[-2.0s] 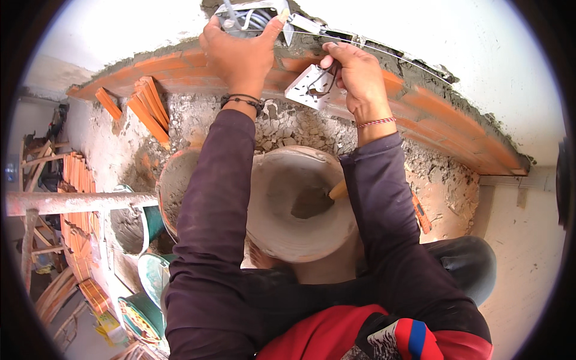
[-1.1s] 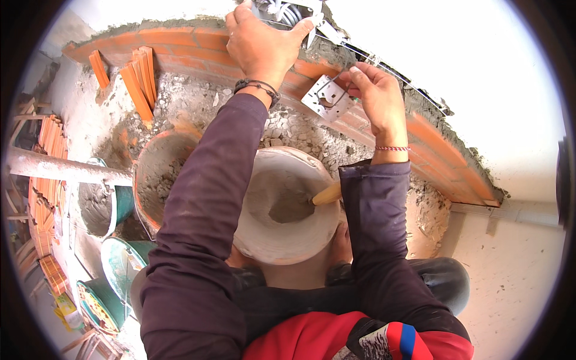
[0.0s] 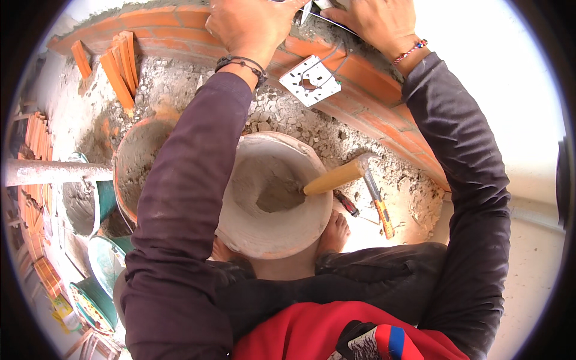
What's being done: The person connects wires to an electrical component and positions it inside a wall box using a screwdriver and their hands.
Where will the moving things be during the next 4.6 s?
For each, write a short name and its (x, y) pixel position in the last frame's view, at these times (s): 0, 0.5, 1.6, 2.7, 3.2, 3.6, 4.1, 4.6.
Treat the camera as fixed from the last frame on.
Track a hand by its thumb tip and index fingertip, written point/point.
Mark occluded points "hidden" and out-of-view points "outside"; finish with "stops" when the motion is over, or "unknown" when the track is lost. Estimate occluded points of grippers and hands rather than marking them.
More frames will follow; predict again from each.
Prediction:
grey electrical box with coiled cables: (295, 4) outside (291, 6) (285, 0) outside outside outside outside
right hand: (334, 5)/outside outside outside outside outside outside outside outside

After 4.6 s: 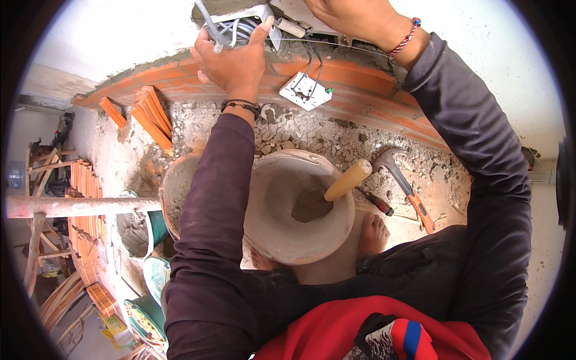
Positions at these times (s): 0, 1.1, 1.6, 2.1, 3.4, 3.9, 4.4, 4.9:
left hand: (271, 25)/(205, 32) (241, 70)/(190, 56) (226, 65)/(194, 42) (203, 19)/(208, 31) (220, 9)/(220, 30) (223, 9)/(224, 28) (220, 10)/(221, 24) (223, 10)/(221, 24)
right hand: outside (275, 117)/(279, 113) (286, 141)/(289, 138) (265, 12)/(283, 8) (265, 13)/outside (266, 15)/outside (262, 14)/outside (242, 57)/(221, 29)

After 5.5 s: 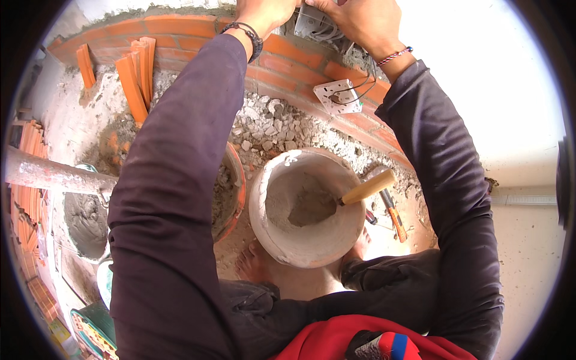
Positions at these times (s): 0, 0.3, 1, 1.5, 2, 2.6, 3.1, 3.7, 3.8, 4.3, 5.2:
grey electrical box with coiled cables: (320, 24) (321, 23) (331, 20) stops
left hand: outside (294, 4)/(299, 5) (310, 36)/(298, 11) (308, 34)/(298, 9) (303, 44)/(274, 20) (317, 53)/(285, 19) (305, 70)/(286, 47) (280, 145)/(264, 122) (279, 172)/(270, 145) (187, 314)/(233, 318) outside
right hand: outside (313, 7)/(338, 4) (357, 22)/(368, 16) (386, 30)/(393, 33) (363, 89)/(364, 89) (358, 110)/(359, 111) (360, 130)/(357, 131) (366, 184)/(371, 174) (367, 198)/(365, 184) (379, 226)/(364, 208) (443, 225)/(421, 244)

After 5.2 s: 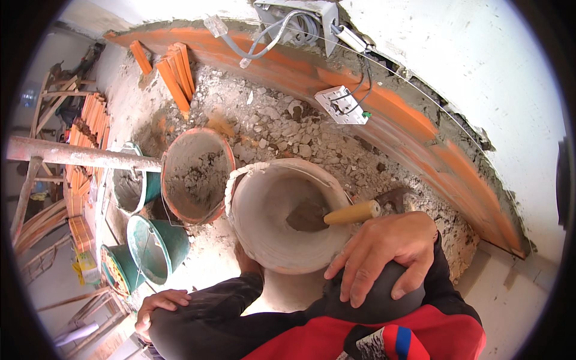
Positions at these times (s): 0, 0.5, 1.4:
left hand: (146, 319)/(175, 309) (188, 321)/(180, 313) (173, 342)/(170, 332)
right hand: (396, 295)/(353, 302) (382, 280)/(340, 290) (221, 325)/(254, 313)

